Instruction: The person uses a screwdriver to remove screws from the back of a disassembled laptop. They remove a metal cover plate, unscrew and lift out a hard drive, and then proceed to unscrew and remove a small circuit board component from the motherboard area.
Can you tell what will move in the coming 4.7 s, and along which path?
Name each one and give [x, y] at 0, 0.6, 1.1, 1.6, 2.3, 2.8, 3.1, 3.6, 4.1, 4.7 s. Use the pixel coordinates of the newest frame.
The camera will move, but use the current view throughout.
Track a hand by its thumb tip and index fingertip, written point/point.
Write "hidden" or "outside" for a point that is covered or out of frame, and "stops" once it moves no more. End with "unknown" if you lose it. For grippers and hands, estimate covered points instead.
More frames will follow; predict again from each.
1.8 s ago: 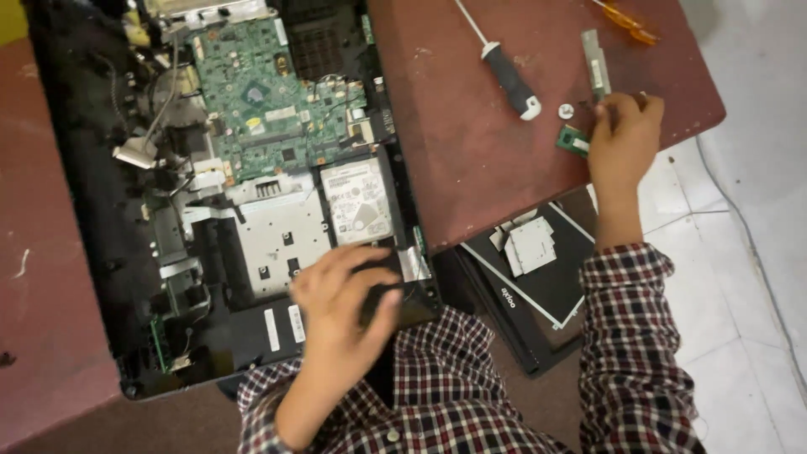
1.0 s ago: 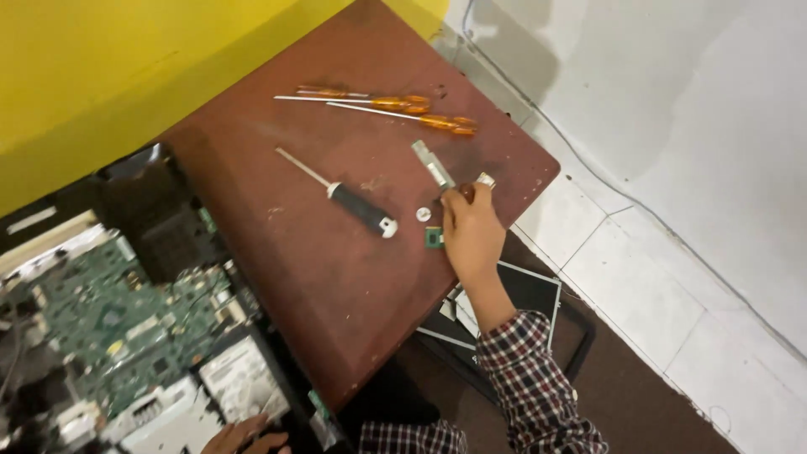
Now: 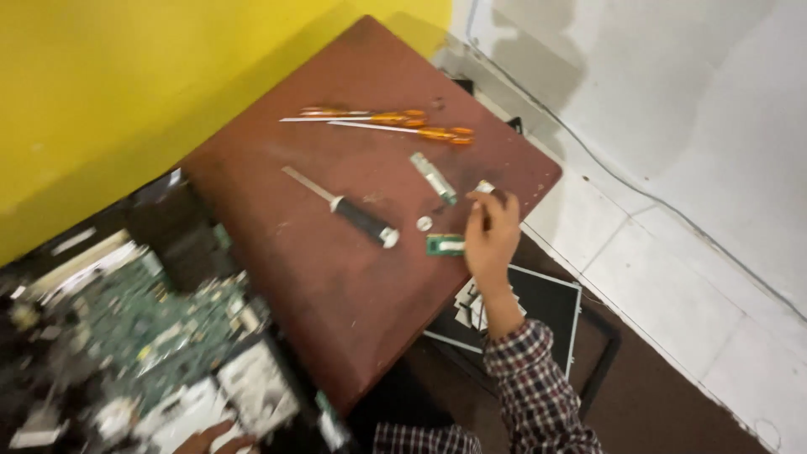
long orange-handled screwdriver: hidden [468, 437] outside outside outside outside outside outside outside [255, 453]
left hand: outside/[250, 434] outside outside outside outside outside outside outside outside [260, 452]/outside
right hand: [481, 206]/[470, 196] outside outside outside outside outside outside outside outside outside

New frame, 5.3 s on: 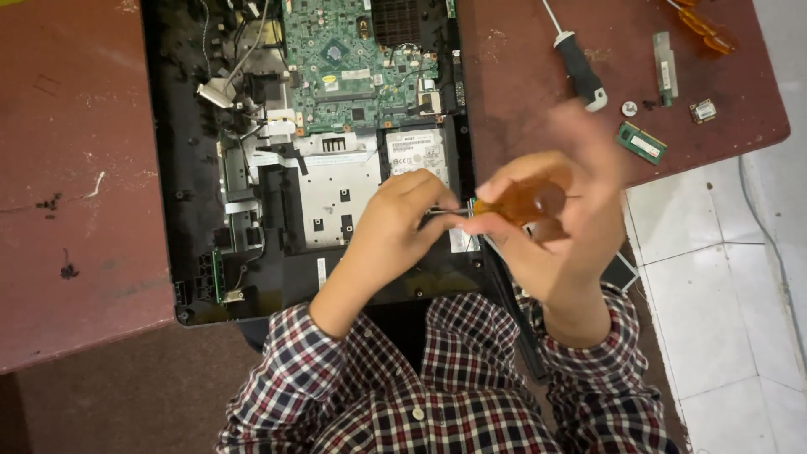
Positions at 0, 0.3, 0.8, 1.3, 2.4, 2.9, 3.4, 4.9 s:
long orange-handled screwdriver: [482, 207] [454, 189] [344, 172] [270, 229] [314, 202] [221, 208] [138, 212] [133, 247]
left hand: [456, 213]/[451, 209] [451, 204]/[437, 206] [407, 196]/[397, 204] [358, 221]/[351, 226] [391, 216]/[387, 218] unknown
right hand: [463, 215]/[535, 118] [481, 215]/[454, 132] [432, 222]/[435, 209] [434, 213]/[439, 216] [659, 113]/[660, 111] [672, 108]/[673, 106] [714, 107]/[719, 102] [434, 199]/[407, 171]

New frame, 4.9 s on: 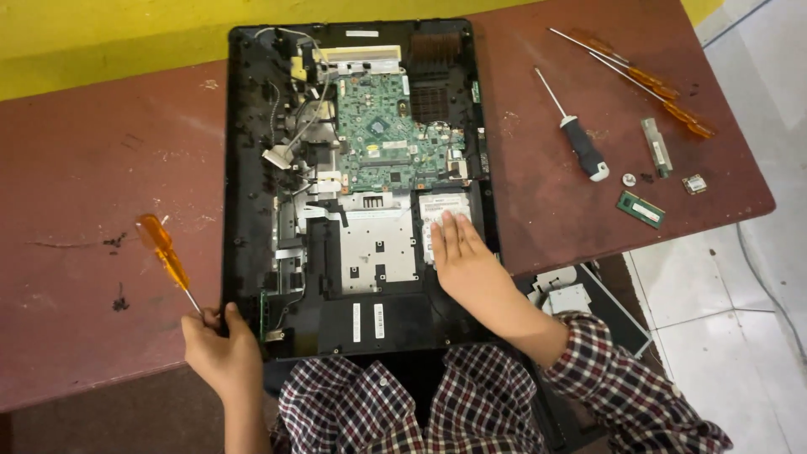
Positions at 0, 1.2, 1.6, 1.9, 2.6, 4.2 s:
open black laptop chassis: [362, 189] [362, 189] [349, 199] [360, 179] [358, 159] [361, 206]
long orange-handled screwdriver: [183, 284] [245, 297] [161, 236] [202, 254] [111, 307] [136, 312]
silver hard drive: [446, 224] [517, 126] stops
left hand: [226, 308]/[217, 329] [230, 315]/[228, 320] [223, 276]/[194, 287] [260, 291]/[244, 298] [191, 325]/[169, 329] [196, 352]/[177, 354]
right hand: [457, 253]/[434, 226] [562, 295]/[581, 269] [493, 262]/[547, 228] [517, 223]/[556, 184] [492, 220]/[514, 190] [540, 204]/[539, 191]

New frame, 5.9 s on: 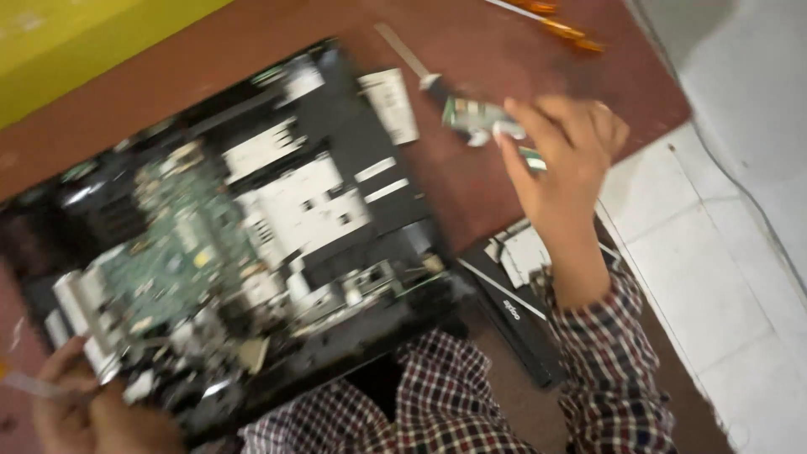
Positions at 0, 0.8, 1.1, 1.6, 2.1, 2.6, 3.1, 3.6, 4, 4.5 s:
long orange-handled screwdriver: [10, 377] [115, 362] [204, 328] [110, 314] [157, 265] [110, 331] [53, 372] outside [66, 411] [38, 424]
narrow silver-green circuit board: [483, 120] [228, 317] [269, 309] [239, 357] [221, 373] [180, 390] [165, 373] [224, 354] [221, 359] [219, 348]
left hand: [108, 376]/[80, 353] [131, 436]/[120, 377] [181, 383]/[196, 351] [145, 374]/[135, 373] [198, 330]/[185, 328] [154, 397]/[134, 393] [147, 407]/[107, 421] [69, 440]/outside outside/[95, 449] outside
right hand: [494, 126]/[503, 107] [252, 330]/[237, 313] [291, 313]/[274, 298] [257, 362]/[236, 349] [229, 380]/[212, 368] [182, 395]/[173, 382] [165, 396]/[137, 381] [224, 363]/[215, 352] [215, 367]/[210, 354] [219, 360]/[203, 352]

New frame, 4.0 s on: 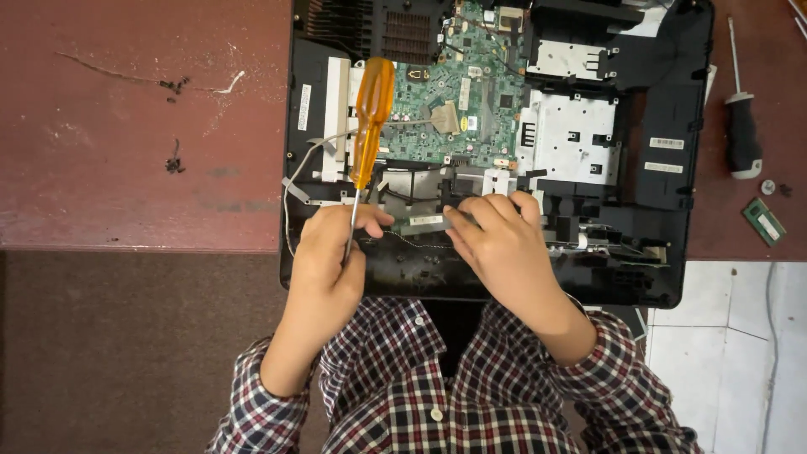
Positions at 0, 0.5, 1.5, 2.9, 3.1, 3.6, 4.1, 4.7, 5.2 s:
long orange-handled screwdriver: [361, 184] [329, 181] [348, 190] outside outside outside outside [698, 295] [706, 305]
left hand: [346, 246]/[382, 236] [334, 247]/[364, 235] [348, 252]/[375, 242] [441, 268]/[433, 233] [435, 262]/[434, 238] [438, 259]/[435, 238] [517, 266]/[526, 253] [512, 282]/[517, 272] [489, 277]/[489, 273]
right hand: [452, 227]/[452, 212] [453, 223]/[452, 207] [449, 231]/[449, 215] outside outside outside outside [718, 292]/[691, 294] [718, 299]/[690, 300]

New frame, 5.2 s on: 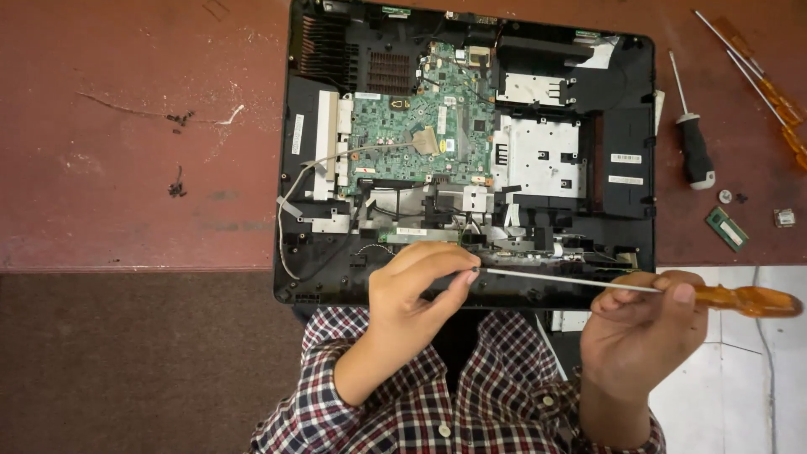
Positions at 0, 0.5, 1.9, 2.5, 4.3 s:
long orange-handled screwdriver: [675, 293] [717, 338] [582, 229] [483, 217] [412, 244]
left hand: [476, 272]/[475, 268] [480, 275]/[476, 269] [482, 298]/[441, 228] [477, 298]/[447, 252] [399, 252]/[414, 213]
right hand: [684, 286]/[661, 290] [600, 313]/[576, 296] [479, 228]/[467, 229] [401, 223]/[398, 229] [424, 240]/[407, 216]

